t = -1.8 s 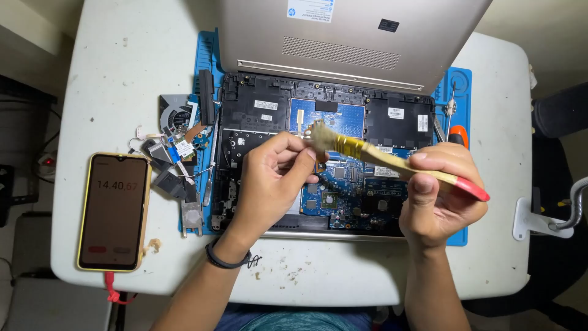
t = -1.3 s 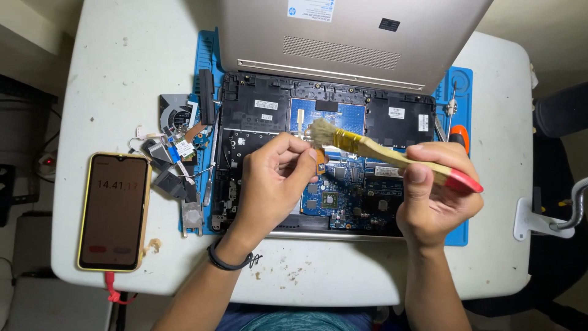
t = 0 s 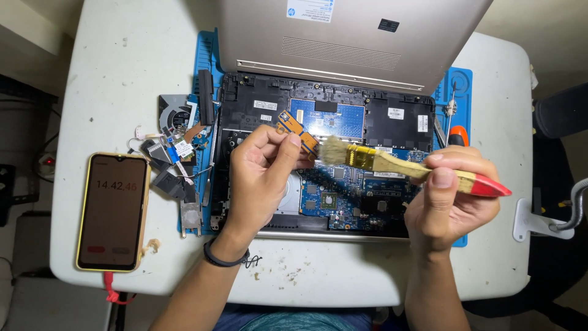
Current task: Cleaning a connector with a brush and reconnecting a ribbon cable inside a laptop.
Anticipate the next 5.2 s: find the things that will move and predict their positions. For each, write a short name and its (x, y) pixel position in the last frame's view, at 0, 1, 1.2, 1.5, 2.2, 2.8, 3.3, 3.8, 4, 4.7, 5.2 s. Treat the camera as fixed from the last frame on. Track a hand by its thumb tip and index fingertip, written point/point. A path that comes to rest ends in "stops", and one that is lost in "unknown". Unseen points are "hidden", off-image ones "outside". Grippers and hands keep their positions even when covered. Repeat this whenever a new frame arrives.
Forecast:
paintbrush with red-tipped wooden handle: (412, 170) (398, 163) (402, 157) (414, 153) (418, 151) (424, 151) (440, 150) (410, 139) (373, 143) (403, 140) (418, 161)
narrow orange and blue button board: (300, 134) (323, 149) (329, 156) (336, 155) (335, 149) (312, 135) (310, 136) (318, 152) (330, 168) (322, 159) (316, 158)
left hand: (294, 139)/(290, 154) (319, 152)/(317, 148) (328, 159)/(324, 157) (322, 156)/(333, 157) (323, 154)/(327, 162) (299, 140)/(307, 151) (297, 140)/(303, 154) (304, 150)/(313, 161) (320, 162)/(330, 173) (319, 157)/(317, 162) (319, 155)/(318, 161)
right hand: (442, 168)/(438, 167) (348, 160)/(352, 158) (357, 153)/(361, 160) (365, 155)/(367, 158) (379, 145)/(374, 140) (466, 162)/(455, 154) (498, 160)/(480, 154) (428, 189)/(426, 158) (350, 181)/(350, 169) (422, 174)/(418, 161) (479, 177)/(473, 161)

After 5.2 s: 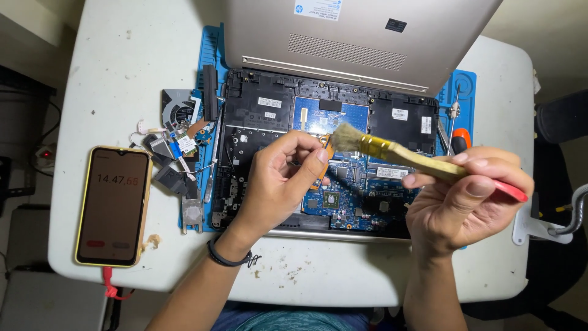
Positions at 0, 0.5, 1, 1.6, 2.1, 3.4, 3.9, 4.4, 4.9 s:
paintbrush with red-tipped wooden handle: (424, 164) (441, 160) (426, 142) (404, 138) (404, 138) (387, 137) stops
narrow orange and blue button board: (322, 158) (324, 158) (316, 146) (326, 144) (328, 146) (343, 121) (330, 102) (332, 91) (336, 87)
left hand: (325, 155)/(324, 161) (323, 153)/(322, 161) (308, 142)/(309, 147) (318, 144)/(320, 137) (319, 144)/(322, 141) (322, 123)/(329, 108) (315, 108)/(320, 90) (315, 111)/(312, 89) (314, 112)/(312, 90)
right hand: (487, 182)/(481, 165) (505, 180)/(501, 163) (416, 154)/(416, 148) (357, 165)/(383, 136) (361, 174)/(386, 134) (362, 127)/(367, 106) (343, 114)/(345, 95) (357, 103)/(357, 87) (355, 99)/(357, 82)

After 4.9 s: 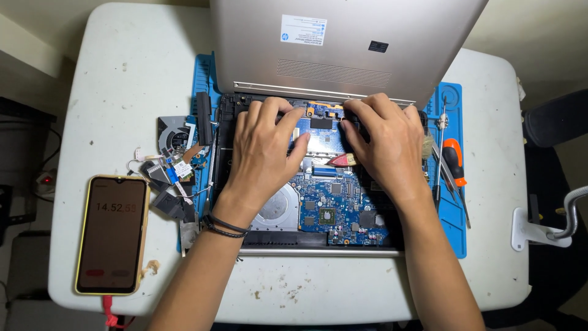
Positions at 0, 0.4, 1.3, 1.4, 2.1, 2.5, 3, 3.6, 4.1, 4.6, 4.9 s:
narrow orange and blue button board: (324, 110) (323, 111) (323, 108) (323, 108) (333, 115) (327, 133) (328, 151) (327, 111) stops
left hand: (304, 135)/(302, 114) (304, 137)/(300, 115) (302, 135)/(305, 116) (302, 135)/(305, 116) (305, 131)/(303, 128) (314, 146)/(313, 155) (303, 153)/(305, 160) (299, 135)/(303, 114) (303, 138)/(306, 119) (303, 138)/(305, 110) (302, 138)/(304, 113)
right hand: (344, 120)/(344, 104) (342, 121)/(342, 103) (344, 119)/(344, 102) (344, 120)/(344, 101) (350, 123)/(354, 117) (330, 147)/(337, 123) (341, 152)/(345, 135) (345, 119)/(356, 104) (342, 119)/(348, 104) (347, 118)/(348, 106) (351, 123)/(347, 115)

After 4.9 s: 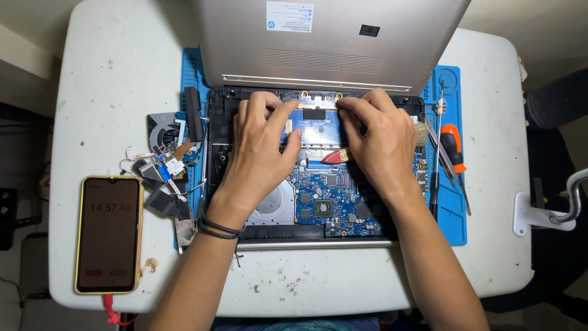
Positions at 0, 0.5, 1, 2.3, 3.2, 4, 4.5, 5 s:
left hand: (295, 132)/(296, 105) (297, 129)/(296, 105) (299, 129)/(299, 100) (287, 130)/(295, 108) (287, 169)/(295, 165) (325, 181)/(351, 161) (322, 176)/(341, 160) (280, 162)/(290, 153)
right hand: (345, 113)/(340, 105) (345, 112)/(338, 96) (345, 112)/(341, 96) (335, 156)/(342, 135) (328, 152)/(320, 137) (251, 191)/(226, 176) (205, 188)/(218, 181) (205, 189)/(218, 185)

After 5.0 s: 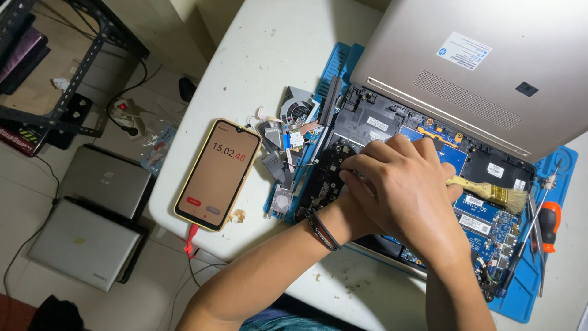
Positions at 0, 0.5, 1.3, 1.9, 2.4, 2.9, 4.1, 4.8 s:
small wireless card with white label: (296, 138) (296, 138) hidden hidden (493, 181) (499, 179) (473, 191) (447, 156)
left hand: (363, 172)/(377, 168) (429, 199)/(447, 197) (441, 200)/(447, 194) (436, 205)/(445, 197) (444, 207)/(468, 187) (498, 206)/(504, 193) (491, 191)/(476, 189) (460, 159)/(449, 150)
right hand: (344, 172)/(347, 172) (340, 174)/(344, 172) (310, 137)/(303, 145) (311, 160)/(312, 151) (508, 187)/(520, 186) (517, 188)/(525, 190) (480, 202)/(485, 199) (482, 196)/(485, 190)

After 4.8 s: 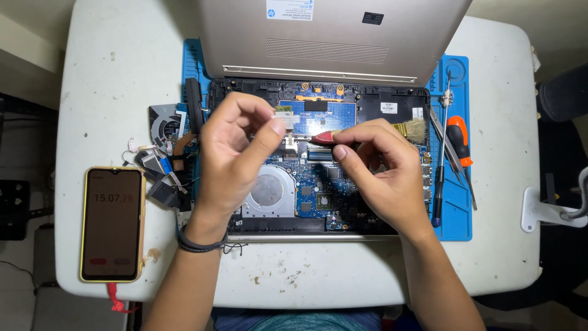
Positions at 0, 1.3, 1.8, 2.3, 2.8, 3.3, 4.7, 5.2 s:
paintbrush with red-tipped wooden handle: (370, 134) (370, 133) (464, 119) (402, 144) (428, 126) (413, 143) (408, 143) (403, 147)
small wireless card with white label: (286, 119) (298, 125) (302, 128) (306, 137) (310, 134) (312, 138) (312, 129) (308, 127)
left hand: (279, 121)/(271, 115) (290, 125)/(289, 121) (294, 130)/(295, 126) (301, 139)/(304, 134) (303, 135)/(305, 128) (307, 137)/(313, 132) (304, 131)/(310, 120) (304, 133)/(306, 115)
right hand: (335, 146)/(336, 138) (356, 143)/(356, 123) (450, 129)/(473, 105) (405, 137)/(420, 132) (439, 128)/(453, 117) (420, 135)/(432, 132) (413, 138)/(427, 137) (409, 145)/(420, 142)

